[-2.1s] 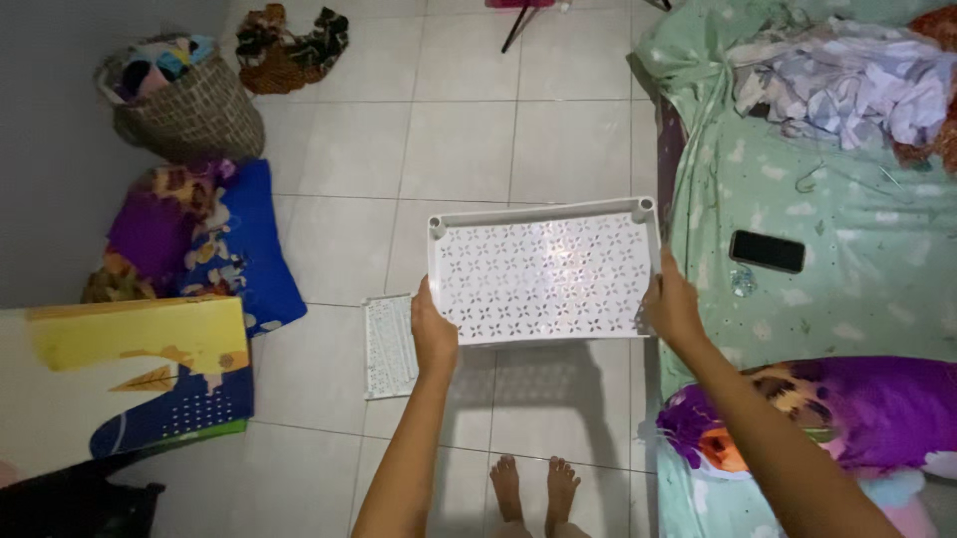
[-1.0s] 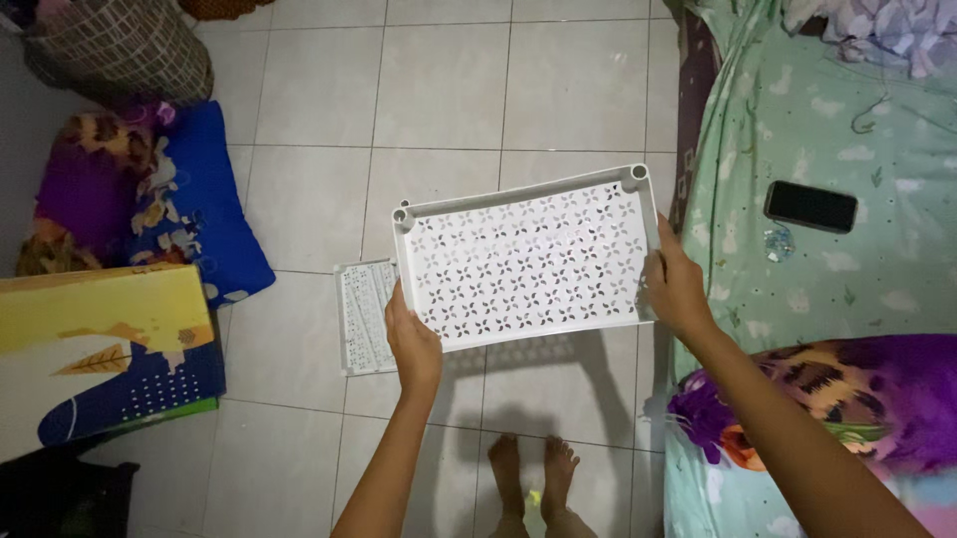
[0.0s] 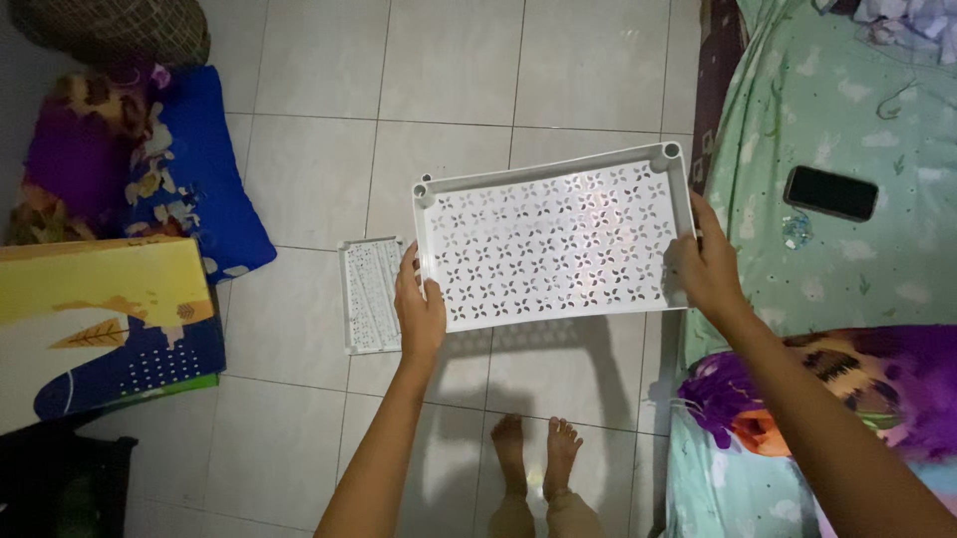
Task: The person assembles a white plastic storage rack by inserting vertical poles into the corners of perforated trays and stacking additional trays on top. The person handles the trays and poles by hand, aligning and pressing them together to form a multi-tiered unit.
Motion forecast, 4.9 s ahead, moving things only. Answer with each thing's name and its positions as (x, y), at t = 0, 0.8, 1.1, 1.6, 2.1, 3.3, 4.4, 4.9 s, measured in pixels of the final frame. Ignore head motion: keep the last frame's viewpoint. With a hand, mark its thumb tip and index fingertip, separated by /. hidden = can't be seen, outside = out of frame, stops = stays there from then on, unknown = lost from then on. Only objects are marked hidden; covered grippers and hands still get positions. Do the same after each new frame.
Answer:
white perforated plastic tray: (550, 241) (551, 247) (549, 241) (550, 270) stops
left hand: (427, 281)/(416, 243) (424, 282)/(416, 241) (424, 276)/(416, 233) (431, 209)/(423, 207) (428, 199)/(432, 232) (429, 193)/(429, 229) (433, 200)/(415, 241) (431, 201)/(415, 243)
right hand: (690, 240)/(692, 199) (686, 246)/(694, 199) (684, 245)/(691, 202) (688, 184)/(669, 199) (688, 195)/(668, 201) (686, 188)/(684, 192) (679, 185)/(669, 197) (678, 195)/(669, 205)

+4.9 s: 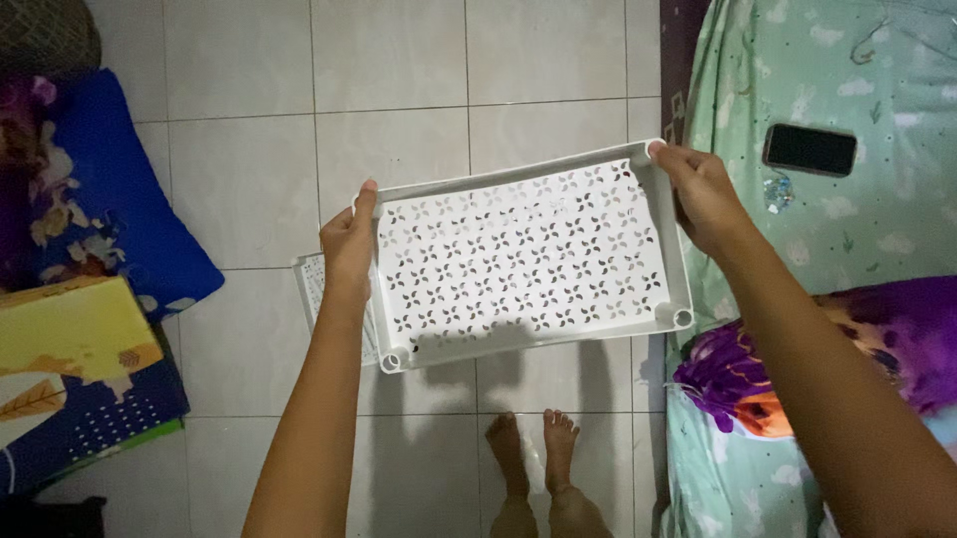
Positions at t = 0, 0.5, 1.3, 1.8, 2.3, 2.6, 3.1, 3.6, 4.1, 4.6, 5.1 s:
white perforated plastic tray: (520, 256) (519, 254) (521, 255) (517, 252) (518, 238) (520, 231) stops
left hand: (370, 183)/(357, 236) (372, 185)/(365, 234) (363, 191)/(373, 227) (365, 185)/(360, 234) (382, 248)/(373, 257) (393, 301)/(401, 302) (393, 299)/(404, 297) (391, 303)/(403, 308) (387, 298)/(399, 305) (389, 291)/(401, 293) (390, 287)/(399, 296)
right hand: (660, 149)/(648, 161) (663, 138)/(636, 158) (661, 138)/(627, 152) (655, 138)/(630, 155) (651, 193)/(664, 197) (667, 250)/(669, 270) (677, 269)/(670, 280) (672, 283)/(664, 286) (666, 273)/(659, 286) (671, 279)/(664, 290) (676, 284)/(671, 291)

